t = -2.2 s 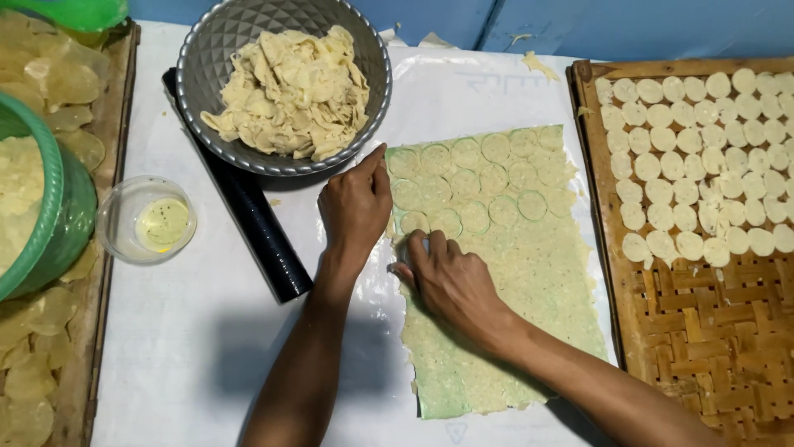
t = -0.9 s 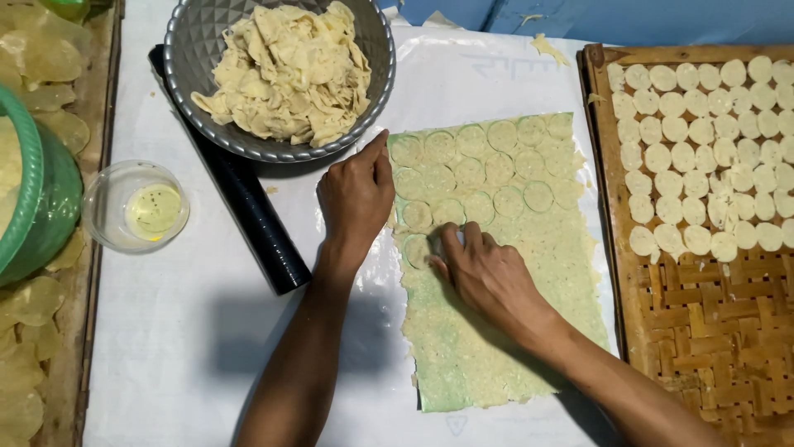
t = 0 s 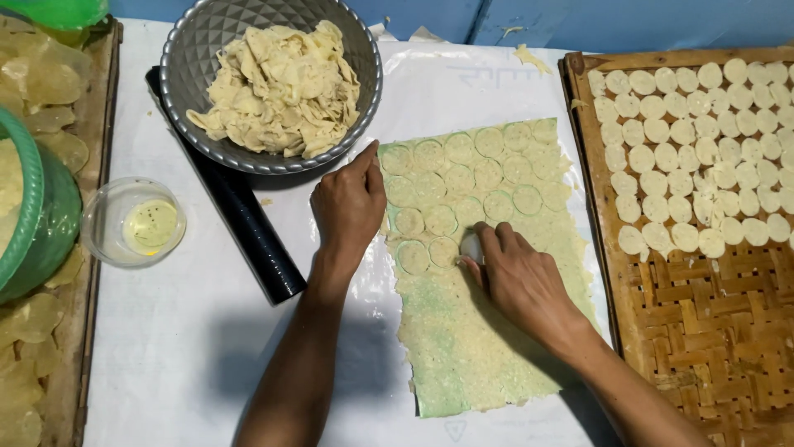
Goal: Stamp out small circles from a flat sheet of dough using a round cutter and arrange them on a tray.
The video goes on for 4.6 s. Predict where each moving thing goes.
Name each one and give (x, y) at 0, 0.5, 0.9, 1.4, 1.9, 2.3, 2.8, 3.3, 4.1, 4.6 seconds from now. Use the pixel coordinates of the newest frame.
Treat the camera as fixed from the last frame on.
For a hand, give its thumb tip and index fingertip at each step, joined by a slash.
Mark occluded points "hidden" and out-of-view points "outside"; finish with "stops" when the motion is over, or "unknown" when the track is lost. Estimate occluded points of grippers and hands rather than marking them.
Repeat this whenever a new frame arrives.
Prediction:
small translucent round cutter: (474, 246) (470, 244) (468, 250) (522, 236) (504, 236) (503, 232) (539, 227) (533, 231) (540, 227) (574, 235)
right hand: (465, 259)/(477, 236) (455, 251)/(475, 235) (456, 261)/(471, 239) (517, 249)/(528, 229) (488, 240)/(513, 233) (484, 241)/(503, 223) (533, 246)/(544, 222) (524, 244)/(538, 228) (523, 233)/(539, 230) (568, 247)/(586, 232)

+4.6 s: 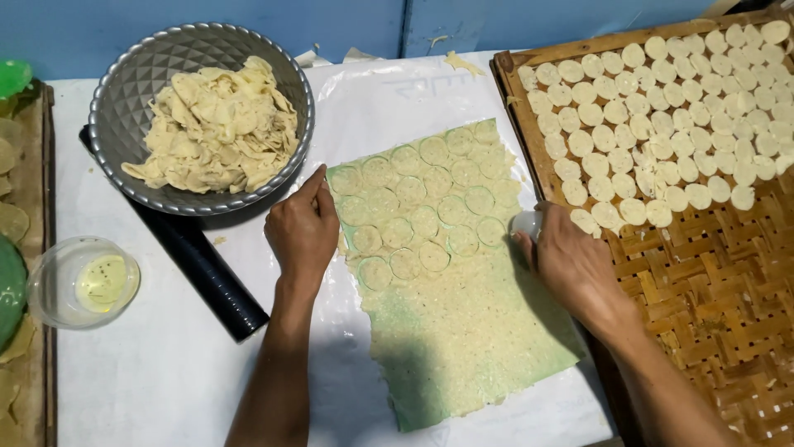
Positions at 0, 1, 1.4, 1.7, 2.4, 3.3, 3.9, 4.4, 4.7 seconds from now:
small translucent round cutter: (526, 226) (514, 221) (535, 211) (439, 277) (378, 303) (427, 291) (413, 297) stops
right hand: (521, 239)/(538, 222) (503, 235)/(527, 216) (521, 216)/(542, 214) (436, 304)/(443, 266) (362, 317)/(381, 289) (421, 307)/(431, 276) (402, 314)/(412, 286) (405, 315)/(416, 288) (398, 313)/(411, 284)

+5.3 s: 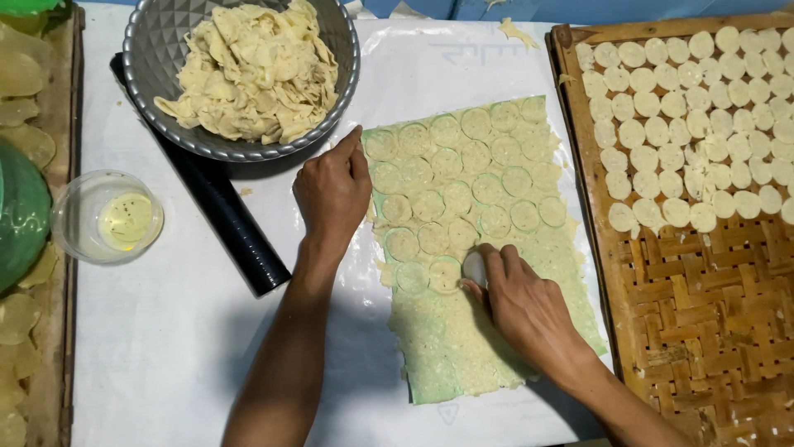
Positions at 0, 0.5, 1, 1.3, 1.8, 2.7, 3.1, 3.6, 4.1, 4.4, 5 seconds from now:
small translucent round cutter: (476, 267) (472, 261) (476, 263) (510, 254) (502, 253) (531, 242) (534, 243) (534, 238) (558, 240) (572, 247) (559, 237)
right hand: (463, 282)/(480, 253) (459, 279)/(477, 256) (471, 279)/(477, 257) (504, 269)/(514, 247) (491, 265)/(502, 246) (524, 257)/(538, 236) (526, 259)/(539, 238) (520, 246)/(535, 240) (550, 248)/(567, 235) (564, 264)/(588, 241) (550, 244)/(573, 237)

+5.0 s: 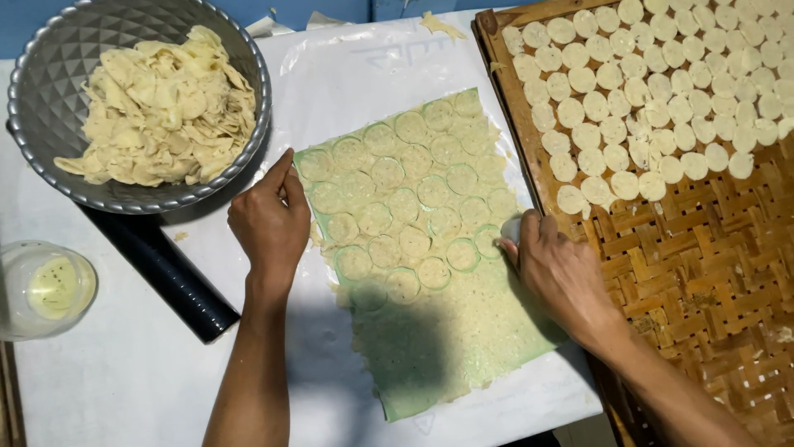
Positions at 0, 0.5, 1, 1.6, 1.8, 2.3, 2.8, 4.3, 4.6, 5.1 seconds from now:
small translucent round cutter: (515, 231) (540, 246) (521, 388) (503, 324) (507, 325) (395, 292) (360, 277) (389, 268) stops
flat dough sheet on green plastic: (433, 248) (433, 248) (429, 251) (413, 195) stops
left hand: (282, 177)/(289, 154) (280, 176)/(286, 153) (280, 171)/(281, 142) (270, 181)/(259, 150) (272, 177)/(269, 184) (295, 181)/(300, 185) stops
right hand: (506, 240)/(530, 229) (528, 260)/(550, 244) (518, 381)/(510, 375) (507, 327)/(505, 325) (509, 329)/(508, 318) (388, 313)/(402, 274) (347, 292)/(375, 259) (382, 285)/(396, 252) (381, 289)/(390, 257) (375, 281)/(392, 247)

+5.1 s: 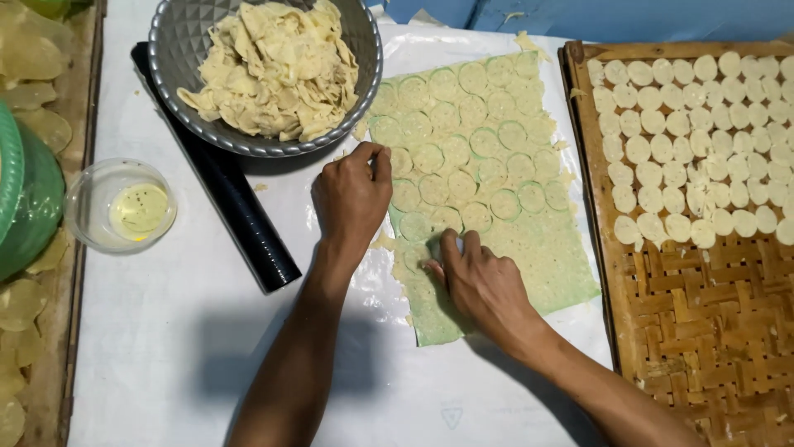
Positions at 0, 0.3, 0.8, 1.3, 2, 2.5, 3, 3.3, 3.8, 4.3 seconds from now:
small translucent round cutter: (445, 250) (491, 244) (478, 245) (474, 247) (520, 244) (507, 233) (505, 234) (505, 236) (549, 231) (534, 224)
right hand: (433, 264)/(452, 236) (486, 263)/(499, 238) (460, 253)/(489, 244) (463, 263)/(480, 242) (513, 257)/(525, 232) (495, 241)/(516, 226) (496, 252)/(509, 231) (494, 245)/(505, 233) (544, 242)/(556, 215) (519, 231)/(537, 225)

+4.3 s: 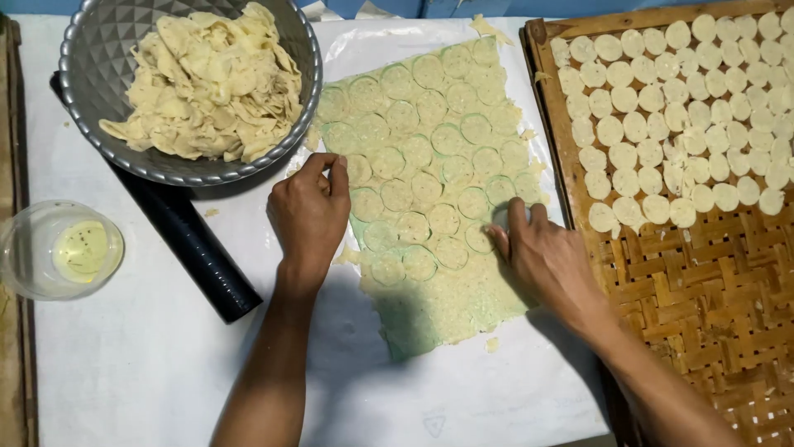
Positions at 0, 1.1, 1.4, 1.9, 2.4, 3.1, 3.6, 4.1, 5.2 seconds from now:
small translucent round cutter: (506, 220) (542, 221) (538, 213) (532, 212) (420, 309) (391, 304) (391, 301) (428, 296) (472, 348)
right hand: (491, 229)/(510, 219) (531, 234)/(554, 218) (526, 216)/(549, 218) (517, 225)/(542, 216) (409, 330)/(422, 286) (378, 323)/(399, 286) (374, 319)/(398, 285) (420, 316)/(430, 279) (464, 366)/(476, 328)

